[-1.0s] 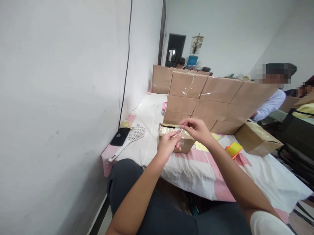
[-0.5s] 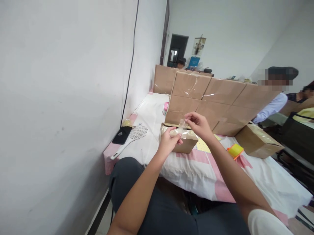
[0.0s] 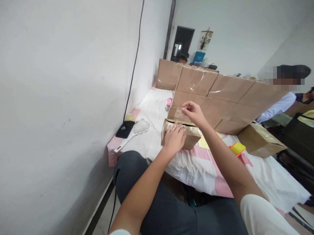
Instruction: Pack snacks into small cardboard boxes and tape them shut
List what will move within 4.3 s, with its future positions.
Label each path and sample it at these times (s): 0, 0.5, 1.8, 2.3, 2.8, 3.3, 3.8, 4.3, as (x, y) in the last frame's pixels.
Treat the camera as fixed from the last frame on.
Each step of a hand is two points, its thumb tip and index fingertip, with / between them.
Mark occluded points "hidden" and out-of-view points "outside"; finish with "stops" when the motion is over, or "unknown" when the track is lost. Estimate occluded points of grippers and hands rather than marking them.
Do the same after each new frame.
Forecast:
strip of clear tape: (179, 117) (170, 123) (170, 124) (169, 124) (169, 124) (169, 124) (169, 125) (174, 126)
left hand: (184, 135)/(185, 128) (184, 137)/(182, 126) (183, 137)/(177, 132) (183, 138)/(177, 132) (182, 139)/(176, 132) (182, 138)/(176, 132) (181, 140)/(177, 134) (182, 140)/(176, 137)
right hand: (180, 110)/(182, 108) (170, 114)/(172, 116) (170, 120)/(171, 115) (170, 121)/(170, 115) (170, 120)/(168, 114) (165, 122)/(166, 121) (166, 119)/(166, 122) (180, 123)/(180, 123)

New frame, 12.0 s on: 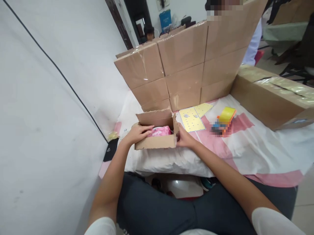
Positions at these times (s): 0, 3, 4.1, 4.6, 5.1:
left hand: (151, 132)/(154, 128) (153, 131)/(155, 134) (144, 132)/(145, 122) (142, 125)/(147, 126) (152, 140)/(154, 136)
right hand: (170, 145)/(171, 123) (172, 144)/(172, 121) (176, 127)/(173, 119) (176, 126)/(173, 113) (236, 109)/(251, 100)

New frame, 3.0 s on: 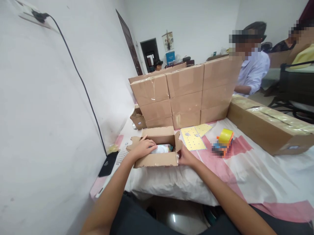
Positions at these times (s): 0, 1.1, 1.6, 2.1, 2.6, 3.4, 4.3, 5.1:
orange and blue tape dispenser with yellow roll: (223, 143) (223, 143) (223, 143) (223, 143) (221, 142) (212, 143) (205, 143) (223, 142)
left hand: (156, 146)/(157, 149) (147, 147)/(148, 137) (146, 138)/(149, 141) (155, 155)/(156, 151) (159, 146)/(160, 138) (182, 151)/(178, 144) (202, 156)/(201, 159) (213, 172)/(212, 172)
right hand: (172, 162)/(174, 137) (178, 143)/(175, 136) (178, 142)/(176, 130) (232, 130)/(244, 124) (218, 135)/(219, 135) (212, 133)/(209, 134) (214, 141)/(210, 151) (240, 128)/(228, 137)

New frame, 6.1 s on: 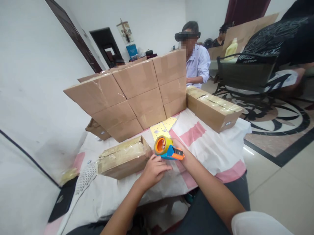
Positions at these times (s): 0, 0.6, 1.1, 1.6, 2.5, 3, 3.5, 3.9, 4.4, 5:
strip of clear tape: (156, 157) (136, 151) (124, 158) (102, 135) (105, 157) (99, 161) (106, 154) (110, 153) hidden hidden
left hand: (167, 167)/(172, 169) (132, 149)/(135, 142) (122, 165)/(114, 144) (91, 165)/(87, 150) (105, 163)/(99, 155) (103, 163)/(108, 156) (102, 160)/(99, 147) (102, 160)/(110, 153) (104, 158)/(109, 151) (106, 158)/(110, 153)

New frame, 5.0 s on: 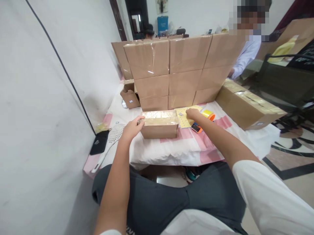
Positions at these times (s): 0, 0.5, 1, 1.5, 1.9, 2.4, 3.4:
small round sticker: hidden (185, 115) (178, 123) (178, 123) hidden hidden hidden
right hand: (188, 118)/(187, 116) (186, 116)/(182, 113) (177, 125)/(179, 122) (178, 122)/(179, 120) (178, 124)/(176, 123) (177, 124)/(175, 122) (180, 125)/(175, 121)

